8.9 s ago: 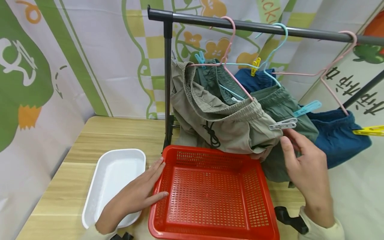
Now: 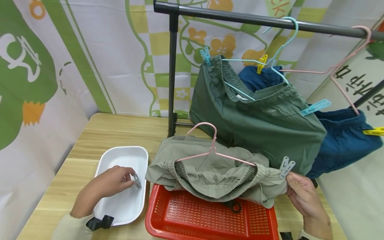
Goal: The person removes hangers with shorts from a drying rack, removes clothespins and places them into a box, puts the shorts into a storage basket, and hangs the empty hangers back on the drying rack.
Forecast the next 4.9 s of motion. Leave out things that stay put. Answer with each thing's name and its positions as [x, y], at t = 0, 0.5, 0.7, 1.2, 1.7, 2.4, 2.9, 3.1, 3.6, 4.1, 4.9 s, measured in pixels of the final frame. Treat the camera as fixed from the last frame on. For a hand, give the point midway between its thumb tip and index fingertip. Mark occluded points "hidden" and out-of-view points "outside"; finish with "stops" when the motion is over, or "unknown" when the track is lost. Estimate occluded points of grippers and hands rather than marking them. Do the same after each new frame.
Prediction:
khaki shorts: hidden [213, 170] [213, 170] [211, 164] [208, 167] [206, 165] [206, 166] [207, 166] [209, 166] [209, 167] [214, 172]
gray clothespin: hidden [287, 167] [286, 167] [286, 168] [290, 171] [290, 169] [290, 171] [290, 171] [292, 170] [275, 179] [173, 156]
left hand: [140, 179] [150, 171] [175, 174] [259, 192] [291, 167] [291, 173] [295, 176] [294, 176] [295, 175] [279, 181] [179, 158]

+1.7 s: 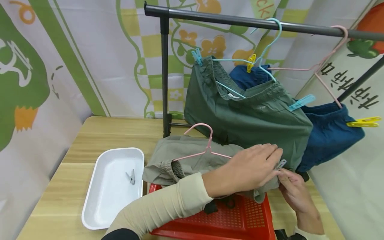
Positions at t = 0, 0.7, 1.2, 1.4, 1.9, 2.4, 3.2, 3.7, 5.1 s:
khaki shorts: [203, 165] [201, 163] [201, 164] [202, 164] [204, 164] [204, 164] [209, 169] stops
gray clothespin: [280, 165] [281, 163] [281, 165] [281, 164] [282, 163] [266, 172] [168, 155] [123, 167] hidden
left hand: [281, 160] [281, 167] [285, 169] [285, 169] [285, 168] [270, 174] [174, 156] [132, 167] [150, 166]
right hand: [275, 169] [277, 176] [279, 178] [278, 176] [279, 176] [276, 171] stops

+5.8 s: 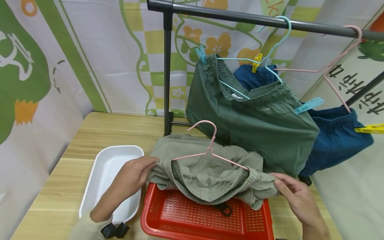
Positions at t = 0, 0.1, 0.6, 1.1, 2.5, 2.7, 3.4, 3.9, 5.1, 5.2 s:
pink wire hanger: [209, 154] [210, 153] [210, 152] [211, 151] [232, 163] [235, 164] [238, 161] [237, 163] [228, 158] [227, 158]
left hand: [160, 162] [158, 161] [154, 161] [156, 161] [157, 167] [153, 165] [146, 162] [147, 160] [171, 176] [169, 169]
right hand: [273, 175] [271, 176] [261, 175] [259, 173] [269, 176] [273, 175] [275, 173] [273, 173] [264, 171] [263, 170]

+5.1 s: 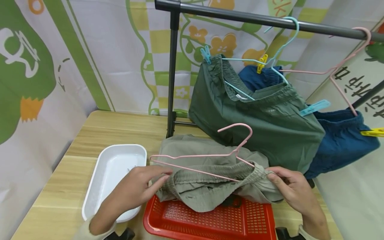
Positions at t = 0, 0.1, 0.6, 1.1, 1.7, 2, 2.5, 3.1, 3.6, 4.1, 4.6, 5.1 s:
pink wire hanger: [232, 159] [231, 158] [229, 159] [224, 155] [207, 146] [198, 145] [182, 137] [192, 135] [209, 140] [217, 140] [227, 130] [241, 93]
left hand: [174, 176] [173, 169] [171, 158] [168, 156] [152, 150] [143, 147] [131, 143] [142, 144] [156, 146] [163, 146] [164, 139] [178, 153]
right hand: [268, 172] [267, 172] [265, 171] [263, 171] [268, 171] [269, 172] [269, 174] [270, 173] [265, 168] [269, 173] [286, 166] [298, 141]

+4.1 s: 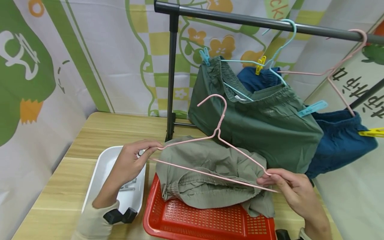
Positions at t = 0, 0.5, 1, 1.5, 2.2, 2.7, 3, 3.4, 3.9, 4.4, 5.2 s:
pink wire hanger: [216, 141] [226, 131] [240, 94] [255, 79] [228, 59] [220, 65] [219, 66] [211, 66] stops
left hand: [163, 147] [164, 141] [177, 155] [178, 156] [178, 156] [177, 152] [181, 147] [186, 146] [193, 147] [191, 150] [198, 144]
right hand: [269, 173] [285, 166] [296, 141] [318, 126] [279, 104] [268, 110] [264, 117] [254, 142] [243, 154] [239, 158] [240, 148]

